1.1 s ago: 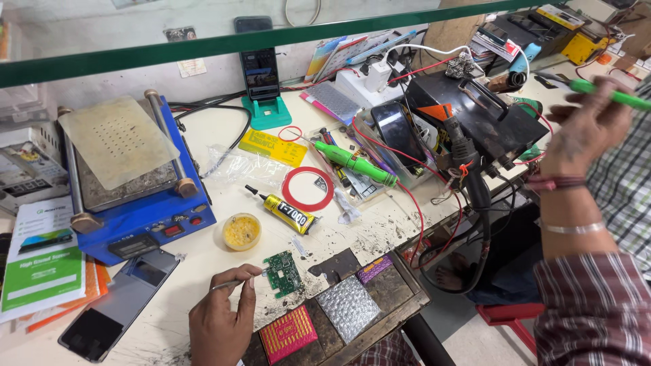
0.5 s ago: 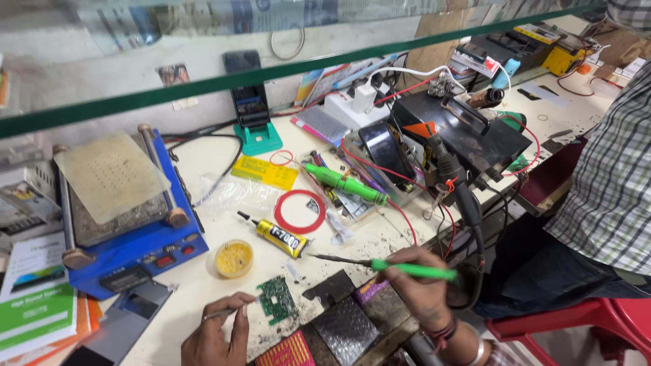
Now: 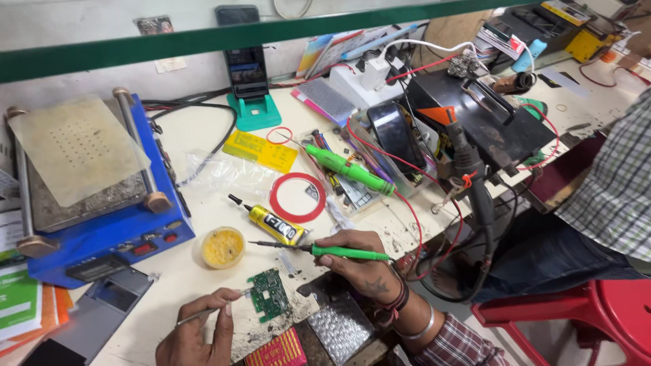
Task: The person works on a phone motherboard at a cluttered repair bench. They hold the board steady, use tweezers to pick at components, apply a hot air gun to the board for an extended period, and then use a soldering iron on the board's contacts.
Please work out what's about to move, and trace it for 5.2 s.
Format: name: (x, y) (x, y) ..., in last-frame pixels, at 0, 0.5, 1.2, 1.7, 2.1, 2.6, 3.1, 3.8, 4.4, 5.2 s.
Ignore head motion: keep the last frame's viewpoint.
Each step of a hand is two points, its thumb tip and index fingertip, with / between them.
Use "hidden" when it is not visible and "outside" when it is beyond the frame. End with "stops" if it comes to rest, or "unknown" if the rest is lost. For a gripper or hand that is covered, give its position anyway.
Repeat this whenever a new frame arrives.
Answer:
green-handled soldering iron: (325, 251) (333, 248) (363, 236) (360, 233) (359, 233) (359, 244) (353, 256) (350, 257) (331, 265) (332, 265)
metal tweezers: (210, 309) (208, 308) (172, 317) (182, 256) (184, 256) (220, 296) (231, 298) (235, 296) (218, 306) (217, 305)
left hand: (225, 311)/(217, 304) (221, 304)/(212, 298) (198, 299)/(185, 297) (200, 252)/(189, 249) (203, 254)/(191, 248) (236, 291)/(229, 295) (247, 296)/(237, 292) (250, 298)/(243, 295) (235, 304)/(228, 302) (233, 304)/(229, 301)
right hand: (324, 258)/(319, 246) (332, 249)/(326, 244) (362, 232)/(357, 227) (359, 230)/(354, 225) (357, 231)/(352, 226) (355, 240)/(351, 239) (347, 252)/(342, 250) (343, 254)/(338, 251) (325, 265)/(318, 263) (326, 265)/(320, 264)

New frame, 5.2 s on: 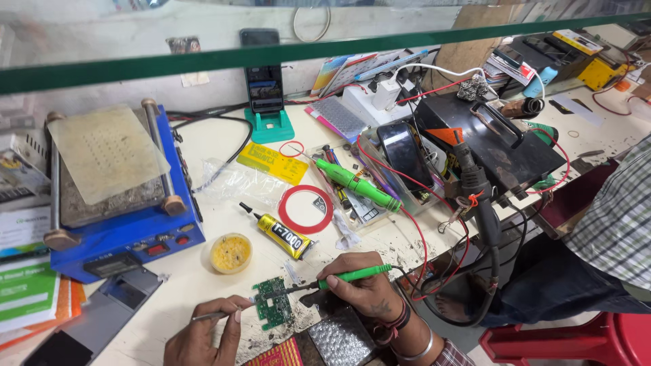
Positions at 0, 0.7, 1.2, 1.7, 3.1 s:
green-handled soldering iron: (336, 280) (334, 280) (347, 278) (356, 271) (360, 274)
metal tweezers: (220, 313) (221, 317) (228, 316) (243, 306) (241, 312)
left hand: (235, 312)/(232, 309) (237, 317)/(233, 314) (247, 317)/(243, 312) (256, 308)/(255, 303) (254, 312)/(247, 305)
right hand: (330, 279)/(323, 277) (329, 279)/(324, 277) (341, 277)/(334, 275) (350, 267)/(346, 264) (352, 268)/(348, 267)

